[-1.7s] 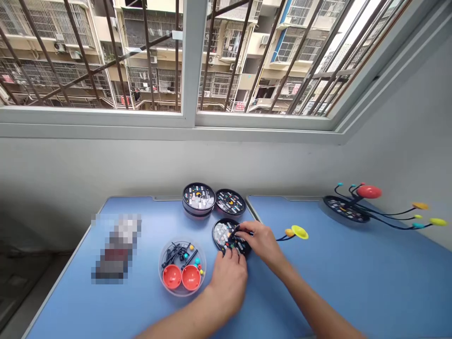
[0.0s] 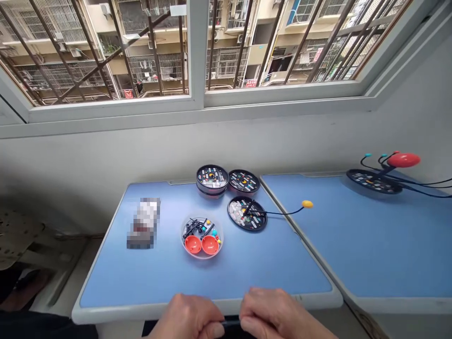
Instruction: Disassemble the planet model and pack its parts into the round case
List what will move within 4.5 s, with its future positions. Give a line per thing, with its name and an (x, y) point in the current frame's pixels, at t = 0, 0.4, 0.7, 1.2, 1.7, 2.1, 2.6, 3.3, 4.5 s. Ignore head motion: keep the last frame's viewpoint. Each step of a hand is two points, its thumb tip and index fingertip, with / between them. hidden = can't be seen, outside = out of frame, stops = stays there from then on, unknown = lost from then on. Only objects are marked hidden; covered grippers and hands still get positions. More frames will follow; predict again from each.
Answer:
yellow ringed planet: hidden hidden hidden (278, 292) (244, 284) (238, 321) (261, 290) (211, 225) (209, 226)
orange planet: (307, 203) (307, 203) (307, 203) (307, 203) (307, 203) (307, 203) (307, 203) (307, 203) (340, 202)
curved black rod: (232, 323) (275, 265) (280, 276) (268, 267) (216, 263) (213, 305) (186, 254) (201, 219) hidden
curved black rod: (281, 213) (281, 213) (281, 213) (281, 213) (281, 213) (281, 213) (281, 213) (281, 213) (317, 208)
small black connector: hidden (182, 251) (200, 225) hidden hidden hidden hidden hidden hidden
left hand: (218, 322)/outside (182, 255)/(190, 257) (198, 225)/(202, 232) (214, 234)/(216, 246) (206, 272)/(203, 283) (213, 306)/(220, 311) (182, 252)/(186, 260) (200, 218)/(207, 217) (253, 232)/(257, 226)
right hand: (242, 314)/(249, 337) (270, 259)/(283, 282) (247, 250)/(251, 268) (232, 248)/(237, 252) (238, 267)/(237, 270) (224, 306)/(228, 301) (246, 286)/(250, 285) (210, 229)/(211, 229) (256, 197)/(256, 196)

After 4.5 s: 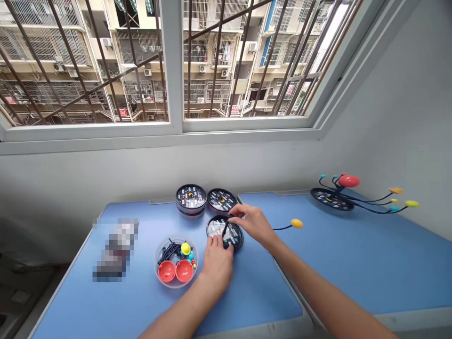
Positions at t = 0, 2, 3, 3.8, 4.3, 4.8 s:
orange planet: (297, 223) hidden hidden outside outside hidden
curved black rod: (278, 229) (232, 332) (217, 314) outside outside (132, 294)
left hand: (228, 254)/(232, 247) (142, 299)/(134, 331) (192, 303)/(190, 314) outside outside (150, 277)/(159, 283)
right hand: (229, 218)/(229, 217) (226, 331)/outside (188, 287)/(195, 283) outside outside unknown

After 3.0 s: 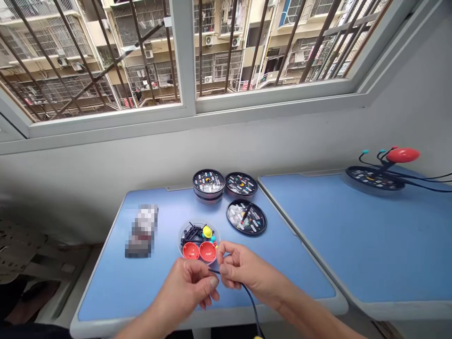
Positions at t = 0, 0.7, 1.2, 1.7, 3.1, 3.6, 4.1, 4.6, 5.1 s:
black round printed base lid: (246, 218) (246, 218) (246, 218) (246, 218) (245, 217) (253, 260) (247, 328) outside (198, 333)
orange planet: hidden (251, 337) outside hidden (211, 237) stops
curved black rod: (249, 293) (205, 320) outside (163, 272) (197, 224) stops
black center post: (246, 212) (246, 212) (246, 212) (246, 212) (246, 212) (265, 249) outside outside (221, 233)
left hand: (221, 282)/(220, 292) outside/(199, 331) outside (177, 257)/(185, 263) (224, 276)/(232, 280) unknown
right hand: (217, 268)/(222, 264) (227, 325)/(227, 319) outside unknown

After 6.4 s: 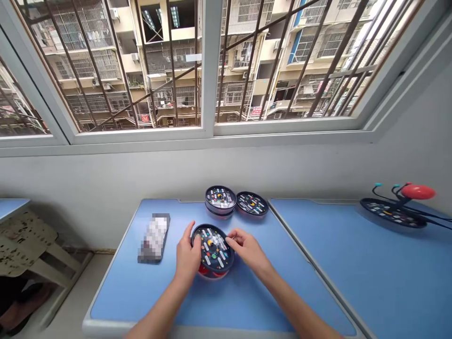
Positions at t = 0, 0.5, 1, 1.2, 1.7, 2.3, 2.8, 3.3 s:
black round printed base lid: (213, 249) (211, 250) (218, 251) (218, 253) (220, 253) (219, 252) (238, 255) (255, 198)
clear round case with parts: (213, 269) (213, 269) (219, 275) (217, 273) (219, 272) (220, 272) (241, 278) (256, 209)
left hand: (198, 235)/(196, 223) (189, 243)/(195, 231) (196, 247)/(201, 232) (196, 244)/(203, 234) (198, 243)/(206, 231) (198, 241)/(205, 230) (216, 241)/(220, 238) (236, 247)/(241, 251)
right hand: (226, 237)/(229, 242) (225, 240)/(225, 243) (228, 236)/(224, 237) (227, 235)/(225, 239) (228, 234)/(220, 234) (228, 232)/(221, 232) (250, 243)/(251, 245) (266, 191)/(267, 192)

